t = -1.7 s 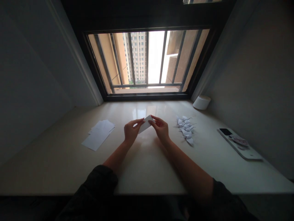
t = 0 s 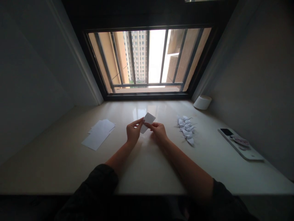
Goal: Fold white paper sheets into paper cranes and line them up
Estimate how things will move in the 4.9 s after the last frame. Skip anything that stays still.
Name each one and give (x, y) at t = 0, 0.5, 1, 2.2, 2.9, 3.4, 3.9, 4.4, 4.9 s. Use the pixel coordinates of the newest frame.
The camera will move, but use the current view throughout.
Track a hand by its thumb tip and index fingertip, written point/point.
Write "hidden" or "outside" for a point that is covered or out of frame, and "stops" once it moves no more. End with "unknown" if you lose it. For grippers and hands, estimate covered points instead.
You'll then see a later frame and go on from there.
white origami paper sheet: (147, 122) (146, 121) (146, 121) (147, 120) (145, 121) (143, 119) (146, 116) (143, 120) (140, 120)
left hand: (144, 122)/(143, 118) (142, 121)/(141, 117) (142, 121)/(141, 118) (148, 125)/(147, 126) (146, 125)/(144, 125) (140, 119)/(139, 119) (143, 121)/(143, 120) (133, 115)/(133, 116) (130, 116)/(131, 119)
right hand: (146, 124)/(148, 127) (147, 124)/(147, 125) (147, 124)/(147, 128) (154, 119)/(153, 121) (158, 116)/(154, 120) (146, 127)/(147, 129) (146, 125)/(146, 128) (144, 128)/(144, 131) (143, 129)/(144, 132)

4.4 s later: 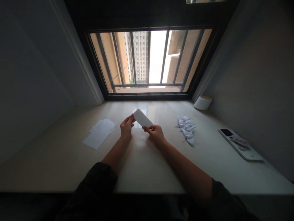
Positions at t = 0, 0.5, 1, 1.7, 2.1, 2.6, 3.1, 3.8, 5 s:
white origami paper sheet: (143, 120) (141, 120) (147, 115) (145, 117) (146, 116) (148, 116) (147, 118) (146, 119) (150, 125)
left hand: (134, 115)/(133, 115) (131, 116)/(131, 119) (138, 118)/(139, 120) (146, 122)/(146, 123) (145, 120)/(147, 122) (143, 119)/(148, 123) (142, 119)/(146, 124) (142, 120)/(145, 124) (145, 122)/(142, 127)
right hand: (144, 127)/(144, 130) (143, 128)/(144, 131) (155, 119)/(154, 122) (152, 120)/(151, 123) (153, 119)/(152, 121) (152, 120)/(151, 122) (153, 120)/(157, 111) (151, 121)/(152, 121) (155, 117)/(156, 119)

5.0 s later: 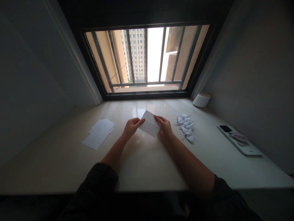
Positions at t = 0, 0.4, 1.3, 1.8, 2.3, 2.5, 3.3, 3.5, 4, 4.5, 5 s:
white origami paper sheet: (150, 123) (148, 122) (148, 126) (147, 126) (149, 127) (148, 123) (144, 117) (145, 119) stops
left hand: (144, 121)/(142, 126) (141, 118)/(141, 124) (142, 121)/(144, 123) (144, 124)/(144, 126) (147, 126)/(148, 126) (145, 123)/(146, 123) (142, 122)/(138, 111) (142, 123)/(139, 114) (140, 120)/(139, 119) (145, 122)/(145, 119) (142, 120)/(142, 118)
right hand: (155, 116)/(155, 117) (157, 115)/(156, 114) (153, 119)/(151, 115) (153, 120)/(150, 117) (151, 119)/(149, 117) (154, 116)/(150, 117) (151, 119)/(151, 122) (151, 120)/(150, 122) (147, 123)/(147, 125) (146, 123)/(147, 125) (148, 121)/(157, 112)

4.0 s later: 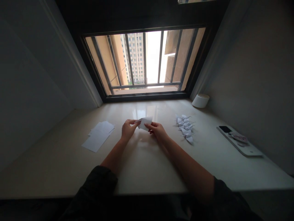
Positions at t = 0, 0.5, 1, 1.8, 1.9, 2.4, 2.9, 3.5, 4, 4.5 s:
left hand: (140, 122)/(139, 121) (144, 124)/(144, 121) (141, 122)/(141, 120) (142, 121)/(143, 121) (143, 122)/(144, 121) (142, 122)/(144, 122) (142, 121)/(143, 120) (144, 122)/(144, 121) (147, 125)/(147, 123) (146, 124)/(146, 124)
right hand: (146, 125)/(146, 127) (145, 125)/(146, 127) (148, 123)/(156, 114) (143, 128)/(145, 120) (143, 129)/(144, 120) (143, 128)/(143, 119) (148, 122)/(147, 123) (149, 122)/(150, 118) stops

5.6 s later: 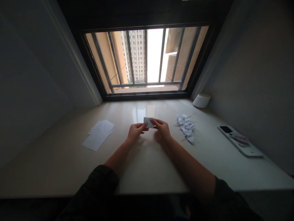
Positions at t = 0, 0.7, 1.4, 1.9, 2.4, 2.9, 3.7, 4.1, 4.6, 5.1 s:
right hand: (152, 120)/(151, 119) (152, 119)/(150, 119) (149, 123)/(147, 124) (150, 124)/(149, 125) (152, 122)/(150, 124) (153, 119)/(152, 125) (150, 121)/(149, 123) (149, 123)/(149, 123) (158, 116)/(157, 118) (151, 121)/(151, 125)

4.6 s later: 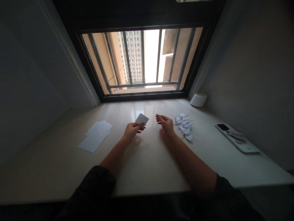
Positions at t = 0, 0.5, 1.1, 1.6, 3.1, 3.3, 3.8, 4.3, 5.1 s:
left hand: (145, 124)/(145, 126) (145, 124)/(145, 126) (142, 121)/(142, 123) (130, 115)/(131, 116) (140, 120)/(141, 120) (140, 120)/(142, 120) (139, 119)/(141, 119) (140, 119)/(141, 119) (143, 122)/(143, 116)
right hand: (156, 115)/(155, 117) (148, 120)/(148, 124) (143, 125)/(144, 128) (145, 125)/(146, 128) (144, 125)/(144, 118) (144, 125)/(143, 119) (144, 128)/(143, 119) (144, 127)/(144, 119) (147, 121)/(146, 121)

